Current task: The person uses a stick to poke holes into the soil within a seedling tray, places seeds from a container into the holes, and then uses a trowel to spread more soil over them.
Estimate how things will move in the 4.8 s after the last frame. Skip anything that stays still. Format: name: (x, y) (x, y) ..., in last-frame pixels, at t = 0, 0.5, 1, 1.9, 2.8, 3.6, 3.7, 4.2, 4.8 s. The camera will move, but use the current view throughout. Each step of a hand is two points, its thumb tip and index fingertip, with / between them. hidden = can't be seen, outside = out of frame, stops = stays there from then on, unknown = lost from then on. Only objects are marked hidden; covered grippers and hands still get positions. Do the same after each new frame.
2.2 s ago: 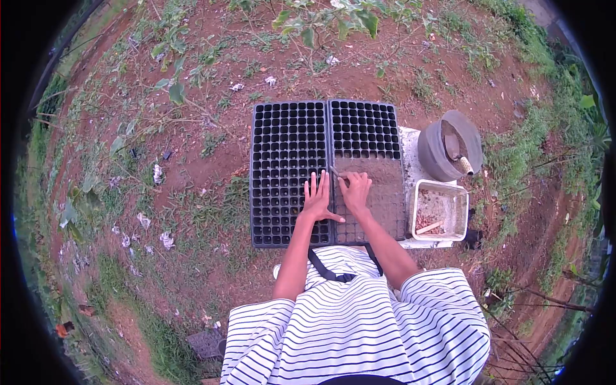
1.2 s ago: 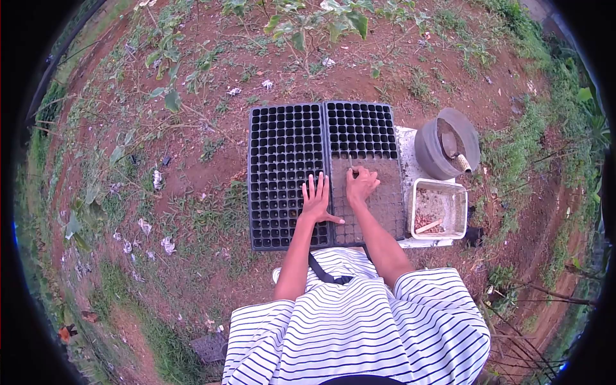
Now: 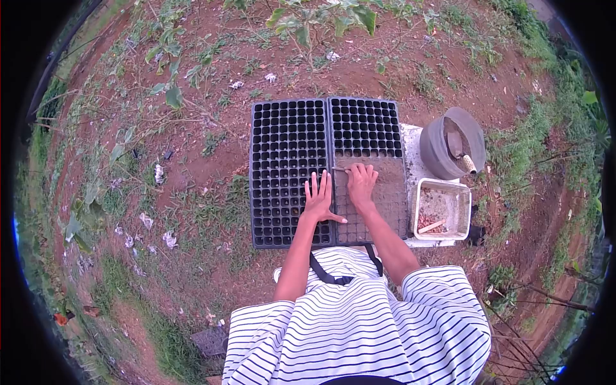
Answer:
thin brown stick: (343, 170) (340, 147) (341, 165) (344, 150) (359, 147) (398, 165) (401, 169) (399, 170) (380, 169)
right hand: (348, 171)/(348, 170) (345, 148)/(345, 146) (347, 164)/(347, 162) (350, 150)/(350, 149) (360, 151)/(361, 150) (396, 165)/(398, 162) (401, 171)/(402, 168) (397, 174)/(399, 173) (379, 173)/(381, 171)

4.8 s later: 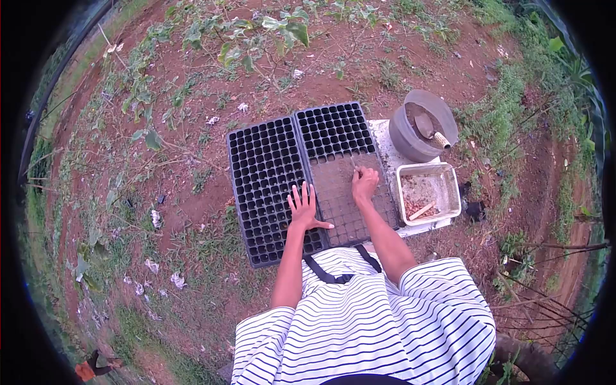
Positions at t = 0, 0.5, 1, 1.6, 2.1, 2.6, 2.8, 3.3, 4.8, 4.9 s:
thin brown stick: (356, 167) (356, 173) (355, 169) (352, 167) (350, 168) (341, 168) (339, 168) (339, 164) (332, 172) (339, 168)
right hand: (356, 171)/(357, 170) (358, 182)/(361, 179) (356, 179)/(358, 172) (354, 178)/(356, 173) (353, 178)/(353, 173) (345, 179)/(345, 174) (344, 178)/(344, 174) (346, 174)/(344, 170) (340, 183)/(340, 179) (343, 179)/(342, 175)

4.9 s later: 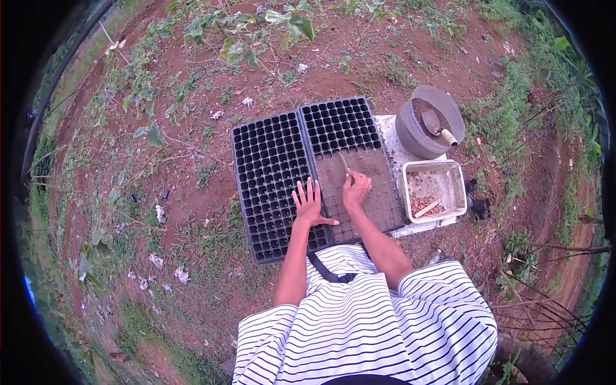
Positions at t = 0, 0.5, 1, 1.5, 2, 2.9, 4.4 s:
thin brown stick: (345, 164) (346, 164) (355, 178) stops
right hand: (348, 176)/(348, 171) (352, 174)/(352, 170) (360, 191)/(361, 185) (424, 202)/(425, 194) (415, 203)/(416, 200) (349, 207)/(349, 205) (343, 205)/(341, 206)

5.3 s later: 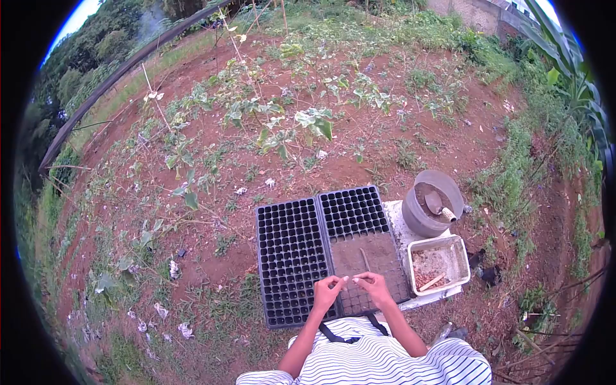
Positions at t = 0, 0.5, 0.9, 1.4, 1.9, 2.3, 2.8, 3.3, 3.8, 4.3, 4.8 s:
small pale seed: (355, 279) (352, 280) (356, 278) (355, 280) (354, 281) (352, 282) (352, 263) hidden hidden hidden hidden
left hand: (345, 284)/(343, 281) (348, 283)/(346, 279) (344, 278)/(347, 273) (347, 282)/(349, 273) (348, 282)/(348, 279) (346, 281)/(345, 280) (344, 283)/(333, 266) (350, 298)/(324, 267) unknown
right hand: (356, 280)/(355, 278) (354, 281)/(352, 281) (356, 280)/(355, 278) (354, 280)/(354, 279) (353, 282)/(352, 279) (352, 283)/(351, 280) (351, 262)/(353, 261) (335, 237)/(337, 236) stops

